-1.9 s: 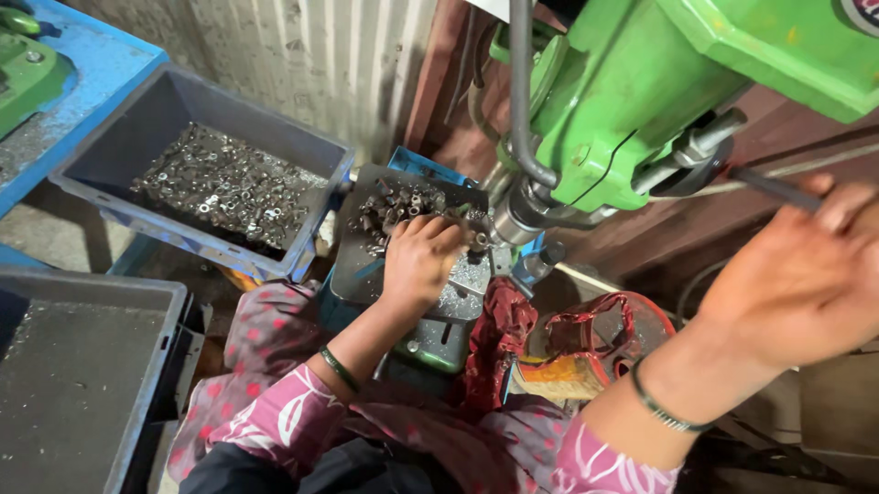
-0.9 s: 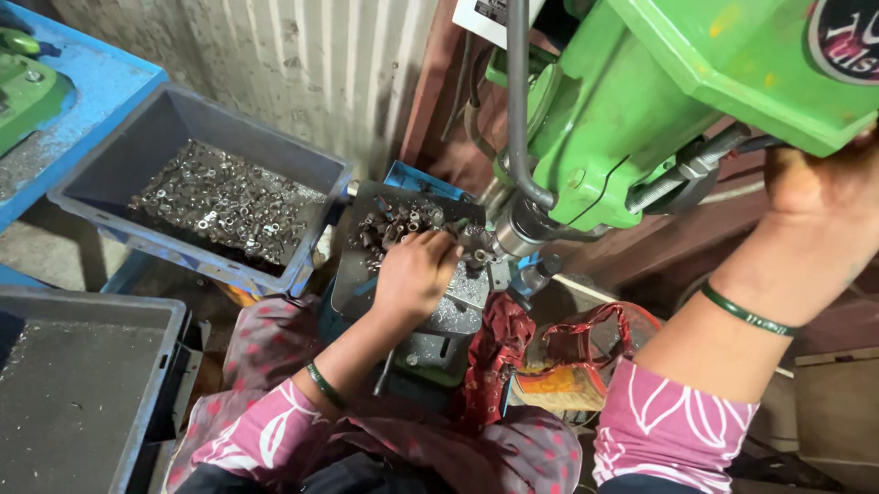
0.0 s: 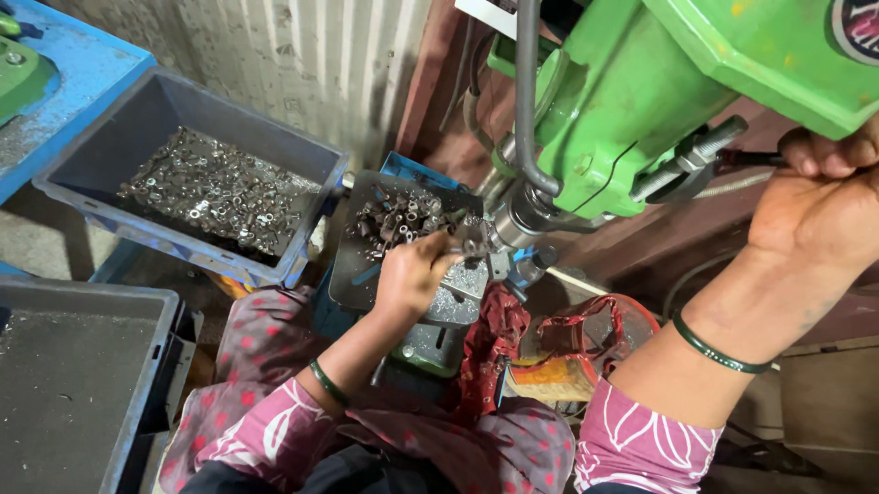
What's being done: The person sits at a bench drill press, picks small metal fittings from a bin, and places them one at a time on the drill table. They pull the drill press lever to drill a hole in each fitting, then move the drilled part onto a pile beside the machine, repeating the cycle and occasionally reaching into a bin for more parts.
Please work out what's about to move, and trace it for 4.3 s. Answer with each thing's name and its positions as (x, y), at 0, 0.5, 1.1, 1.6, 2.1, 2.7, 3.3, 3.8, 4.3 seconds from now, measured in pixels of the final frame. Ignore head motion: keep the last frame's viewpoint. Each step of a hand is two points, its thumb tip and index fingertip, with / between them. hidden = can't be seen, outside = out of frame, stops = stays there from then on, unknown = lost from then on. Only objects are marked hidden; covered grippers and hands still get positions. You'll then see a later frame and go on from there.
drill press feed lever: (803, 161) (798, 187) (776, 281) (800, 153) (779, 282) (784, 279) (802, 106) (783, 286) (814, 164)
small metal fitting: (455, 252) (475, 247) (475, 246) hidden hidden hidden hidden hidden hidden
small metal fitting: hidden hidden (436, 246) (477, 246) (474, 253) (480, 245) hidden hidden hidden
left hand: (461, 257)/(456, 245) (466, 260)/(465, 245) (427, 236)/(426, 214) (462, 258)/(466, 244) (460, 262)/(467, 244) (432, 247)/(435, 223) (455, 264)/(462, 241) (438, 263)/(442, 240) (433, 261)/(436, 242)
right hand: outside/(862, 184) outside/(854, 226) (798, 280)/(773, 293) outside/(867, 144) (789, 285)/(773, 294) (805, 282)/(783, 284) outside/(862, 75) (793, 273)/(774, 286) outside/(863, 173)

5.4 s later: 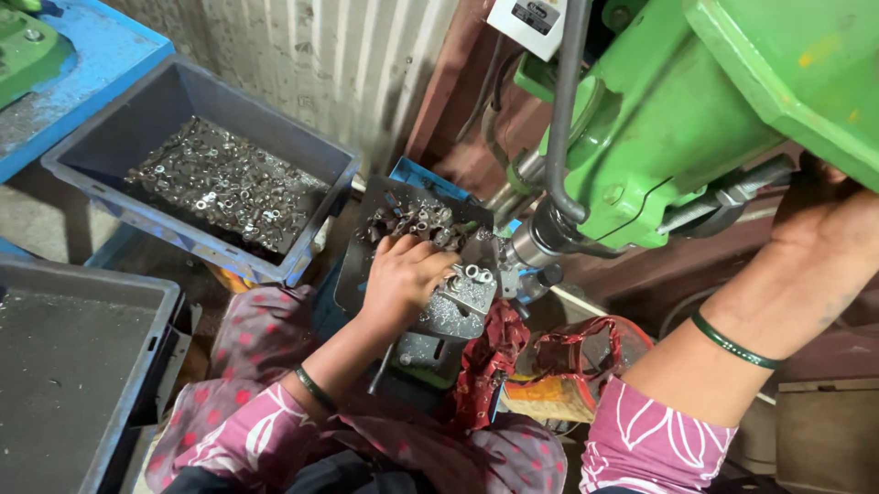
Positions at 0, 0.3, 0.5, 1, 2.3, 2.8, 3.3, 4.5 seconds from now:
drill press feed lever: (817, 176) (817, 174) (818, 176) (810, 192) (812, 186) (809, 190) (789, 320) (800, 155)
small metal fitting: hidden (448, 259) (448, 259) (455, 265) (480, 263) (484, 257) (482, 260) hidden
left hand: (452, 275)/(452, 258) (336, 218)/(321, 189) (407, 257)/(397, 244) (458, 278)/(451, 258) (469, 278)/(471, 254) (477, 268)/(475, 252) (474, 267)/(472, 254) (466, 272)/(463, 259)
right hand: outside/(862, 136) (878, 151)/(856, 162) (877, 158)/(854, 170) outside/(868, 196) outside/(859, 209) outside/(852, 211) (799, 307)/(777, 329) outside/(849, 121)

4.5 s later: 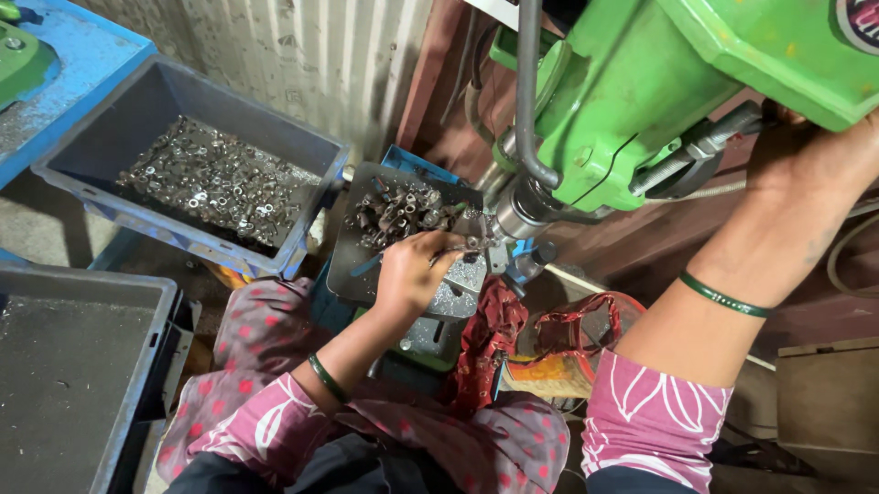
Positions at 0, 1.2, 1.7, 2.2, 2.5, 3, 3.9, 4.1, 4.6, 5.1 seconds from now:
drill press feed lever: (790, 118) (800, 160) (795, 148) (797, 153) (791, 153) (794, 150) (795, 158) (792, 159) (793, 217) (768, 286)
small metal fitting: hidden hidden hidden hidden (427, 261) (465, 238) (476, 243) (474, 243) hidden hidden
left hand: (460, 255)/(457, 243) (456, 243)/(452, 226) (388, 215)/(384, 190) (414, 251)/(397, 232) (417, 250)/(408, 227) (472, 254)/(472, 219) (474, 258)/(459, 235) (477, 253)/(467, 228) (472, 281)/(463, 223) (457, 291)/(460, 231)
right hand: outside/(837, 80) outside/(839, 180) (876, 132)/(847, 138) (871, 142)/(835, 177) (865, 145)/(830, 173) (866, 141)/(829, 173) (866, 152)/(827, 184) (867, 152)/(827, 186) (835, 222)/(796, 255) (770, 293)/(752, 292)

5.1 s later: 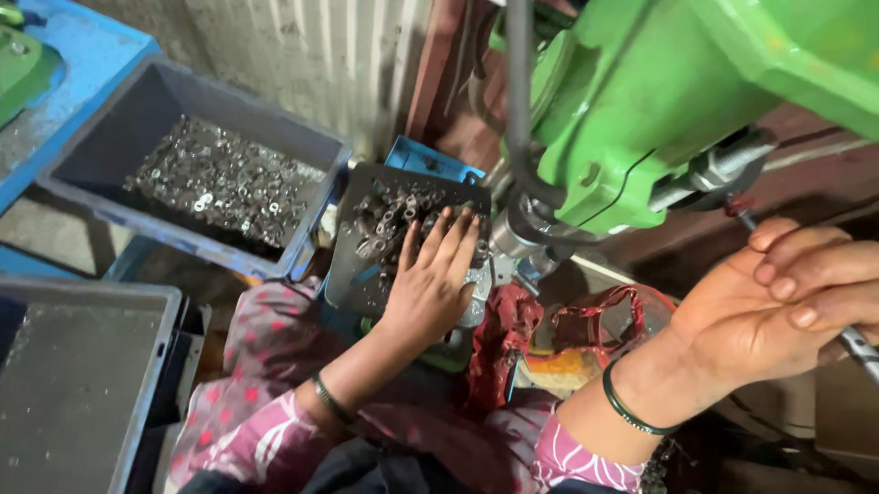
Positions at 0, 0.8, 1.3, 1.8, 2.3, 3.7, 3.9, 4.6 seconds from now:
drill press feed lever: (813, 295) (856, 192) (833, 274) (852, 117) (843, 129) (829, 267) (820, 297) (831, 290)
small metal fitting: hidden hidden hidden (464, 239) (481, 244) (485, 244) (487, 243) (493, 238)
left hand: (469, 290)/(470, 228) (418, 266)/(418, 239) (425, 250)/(422, 235) (463, 239)/(457, 239) (467, 256)/(470, 240) (472, 275)/(475, 239) (472, 272)/(477, 239) (430, 246)/(432, 224)
right hand: (816, 305)/(794, 301) outside/(874, 213) (863, 263)/(819, 274) outside/(875, 114) outside (861, 255)/(825, 276) (833, 268)/(802, 295) (838, 269)/(823, 291)

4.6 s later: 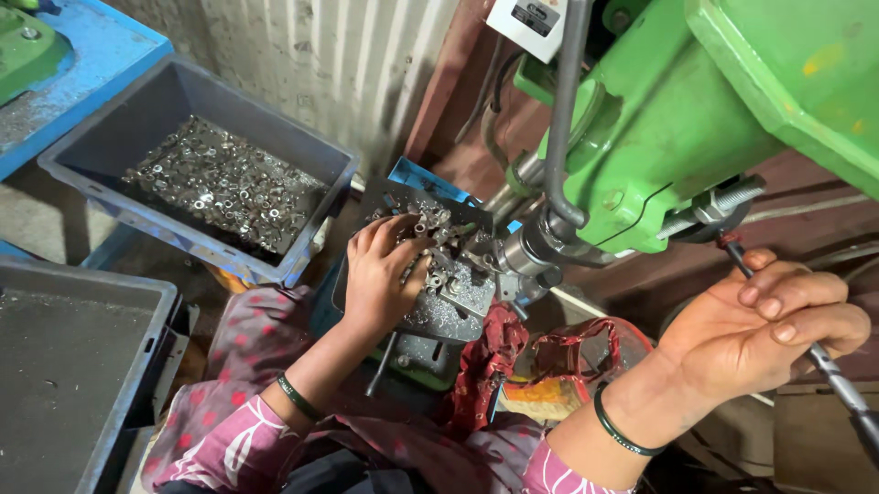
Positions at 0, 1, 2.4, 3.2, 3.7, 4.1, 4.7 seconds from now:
drill press feed lever: (794, 327) (820, 201) (813, 205) (804, 306) (778, 333) (812, 285) (839, 173)
left hand: (427, 264)/(430, 242) (411, 232)/(409, 223) (470, 278)/(455, 262) (476, 269)/(457, 246) (425, 239)/(406, 212) (422, 232)/(413, 209) (457, 265)/(453, 251)
right hand: (800, 307)/(786, 327) outside/(859, 222) outside/(847, 227) (819, 291)/(787, 314) (789, 307)/(771, 326) (864, 243)/(831, 265) (866, 137)/(855, 139)

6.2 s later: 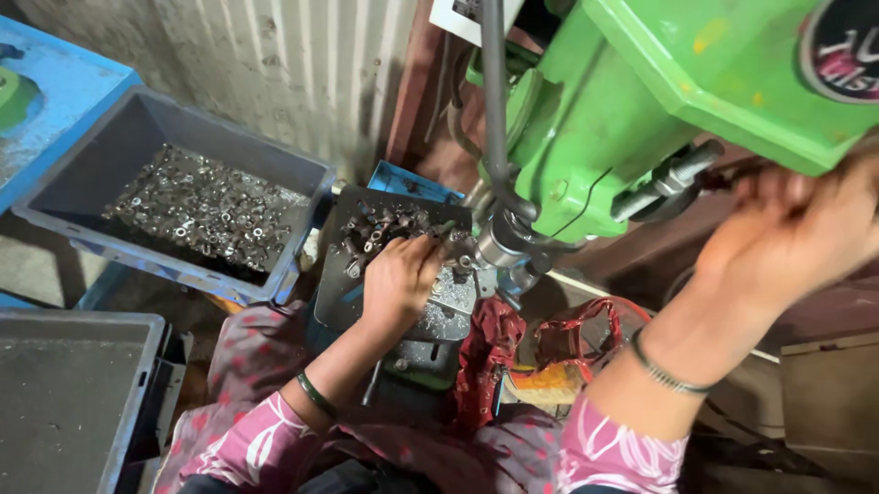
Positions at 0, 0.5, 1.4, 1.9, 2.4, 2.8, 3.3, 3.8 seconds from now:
drill press feed lever: (797, 185) (791, 154) (753, 304) (801, 166) (798, 176) (818, 203) (789, 190) (786, 180)
left hand: (446, 255)/(441, 253) (445, 272)/(441, 259) (448, 272)/(442, 248) (385, 234)/(383, 219) (406, 258)/(398, 237) (405, 270)/(398, 243) (394, 239)/(387, 221) (415, 220)/(414, 211)
right hand: (861, 168)/(805, 172) (862, 119)/(805, 121) (760, 283)/(736, 306) (866, 149)/(819, 161) (856, 155)/(822, 170) (811, 178)/(818, 164) (849, 186)/(810, 212) (847, 180)/(809, 212)

